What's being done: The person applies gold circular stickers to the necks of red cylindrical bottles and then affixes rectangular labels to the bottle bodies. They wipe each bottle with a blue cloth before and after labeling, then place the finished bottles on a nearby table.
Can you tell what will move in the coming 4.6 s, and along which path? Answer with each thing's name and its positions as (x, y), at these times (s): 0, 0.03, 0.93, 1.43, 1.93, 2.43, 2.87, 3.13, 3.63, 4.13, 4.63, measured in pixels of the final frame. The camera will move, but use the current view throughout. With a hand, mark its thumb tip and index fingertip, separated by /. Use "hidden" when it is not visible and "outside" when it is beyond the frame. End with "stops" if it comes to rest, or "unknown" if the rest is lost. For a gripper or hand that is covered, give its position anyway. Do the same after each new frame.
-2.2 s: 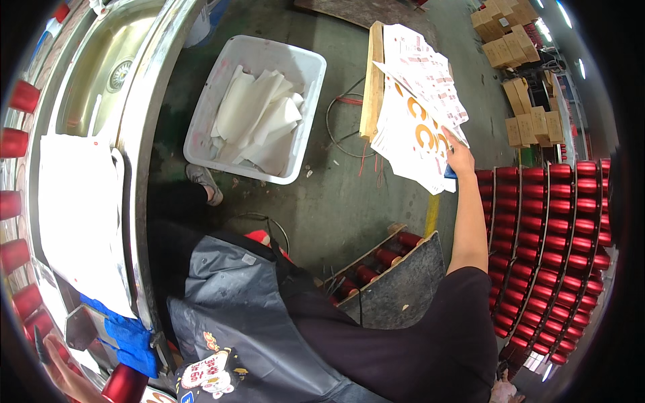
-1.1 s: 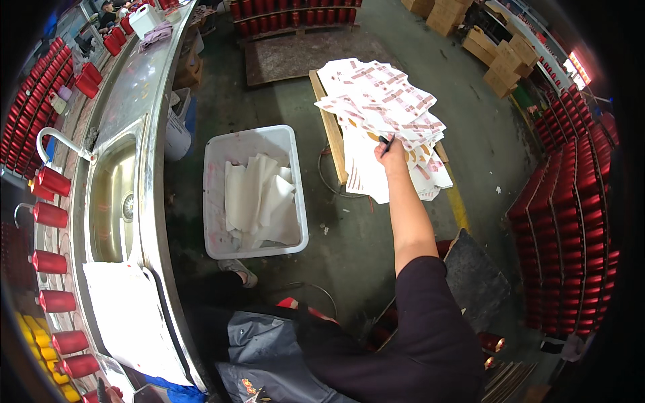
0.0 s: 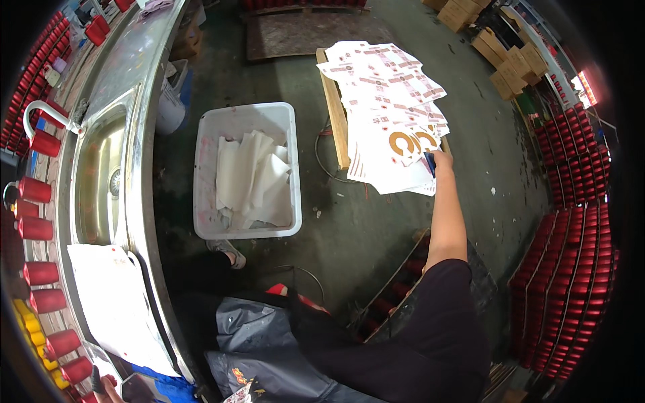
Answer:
bunch of white sheets with gold C-shaped stickers: (411, 142) (411, 141) (415, 129) (414, 108) (417, 108) (411, 105) (412, 96) (414, 89) (414, 74) (440, 93) (476, 52)
small blue squeegee: (430, 164) (431, 163) (424, 154) (435, 119) (413, 125) (409, 118) (420, 108) (426, 103) (434, 84) (486, 108) (530, 126)
stack of pink-printed label sheets: (385, 86) (385, 86) (385, 86) (390, 68) (390, 65) (392, 60) (392, 55) (392, 50) (391, 41) stops
left hand: (104, 378)/(95, 369) (103, 379)/(96, 370) (100, 373)/(93, 367) (109, 378)/(97, 367) (105, 368)/(95, 360) (98, 359)/(89, 347) (96, 352)/(84, 341) (93, 349)/(82, 337) (89, 343)/(77, 333) (84, 338)/(73, 324) (131, 276)/(128, 258)
right hand: (430, 149)/(432, 152) (429, 149)/(431, 150) (424, 135)/(433, 141) (430, 102)/(430, 109) (418, 107)/(424, 122) (420, 111)/(418, 120) (425, 91)/(422, 95) (426, 82)/(422, 86) (434, 71)/(431, 75) (477, 91)/(481, 94) (518, 85)/(510, 70)

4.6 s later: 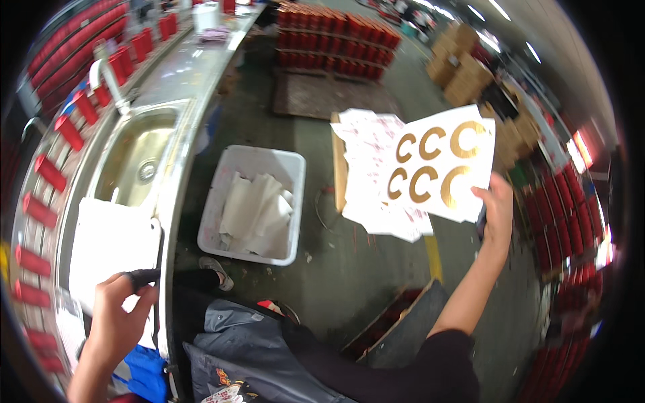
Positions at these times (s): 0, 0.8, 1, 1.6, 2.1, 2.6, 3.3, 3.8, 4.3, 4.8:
bunch of white sheets with gold C-shaped stickers: (438, 164) (230, 229) (246, 216) (198, 209) (117, 181) (147, 141) (150, 149) (110, 190) stops
red metallic bottle: hidden outside outside outside outside outside outside outside (126, 397) (129, 393)
small blue squeegee: (482, 222) hidden hidden (300, 124) (226, 131) (196, 135) (180, 137) (139, 247) (123, 295) (113, 342)
left hand: (145, 292)/(146, 279) (179, 226)/(168, 216) (186, 234)/(182, 218) (169, 235)/(166, 220) (114, 222)/(106, 216) (119, 349)/(105, 318) outside (148, 395)/outside outside outside
right hand: (473, 188)/(469, 175) (326, 218)/(313, 207) (328, 201)/(315, 191) (264, 106)/(227, 118) (175, 196)/(174, 196) (172, 132)/(171, 127) (167, 132)/(167, 129) (114, 248)/(105, 245) (143, 397)/(108, 379) (147, 394)/(114, 373)

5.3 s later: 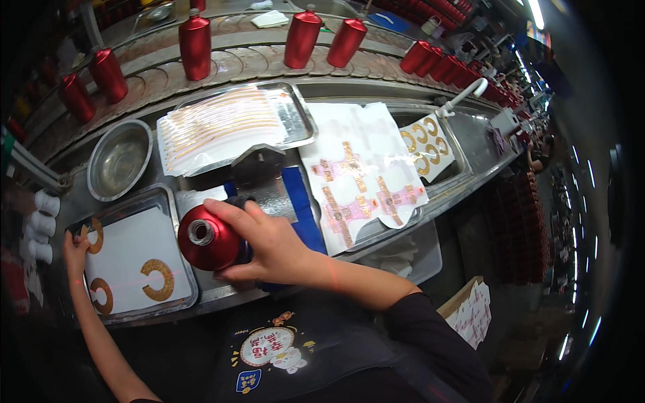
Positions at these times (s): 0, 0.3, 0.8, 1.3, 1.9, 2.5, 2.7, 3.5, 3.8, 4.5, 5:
gold C-shaped sticker: (93, 236) (84, 232) (161, 304) (238, 309) (215, 243) (213, 248) stops
small blue squeegee: (238, 205) (239, 201) (254, 299) (294, 329) hidden hidden hidden hidden hidden hidden hidden
left hand: (85, 240)/(79, 234) (71, 237)/(67, 235) (150, 308)/(116, 266) (229, 318)/(186, 288) (195, 248)/(170, 231) (212, 260)/(187, 217) (211, 258)/(188, 215) (208, 256)/(186, 217) stops
right hand: (226, 274)/(213, 200) (222, 272)/(211, 197) (257, 319)/(240, 309) (260, 298)/(244, 274) (238, 224)/(230, 194) (241, 247)/(225, 195) (240, 248)/(226, 193) (239, 238)/(223, 200) (235, 237)/(220, 199) (234, 250)/(221, 204) (234, 249)/(220, 203)

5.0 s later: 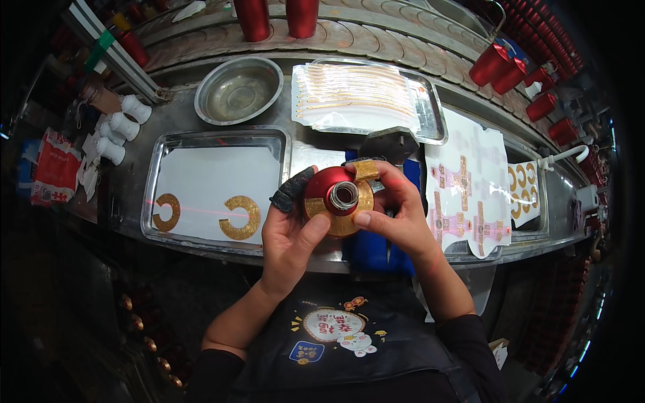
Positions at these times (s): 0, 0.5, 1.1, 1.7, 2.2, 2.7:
gold C-shaped sticker: (341, 214) (341, 213) (347, 210) (353, 205) stops
left hand: (323, 218)/(314, 172) (323, 216)/(315, 171) (347, 222)/(319, 170) (339, 208)/(326, 168) (327, 199)/(327, 166) (325, 194)/(326, 167)
right hand: (355, 220)/(352, 170) (359, 214)/(353, 172) (362, 213)/(356, 165) (363, 213)/(363, 158) stops

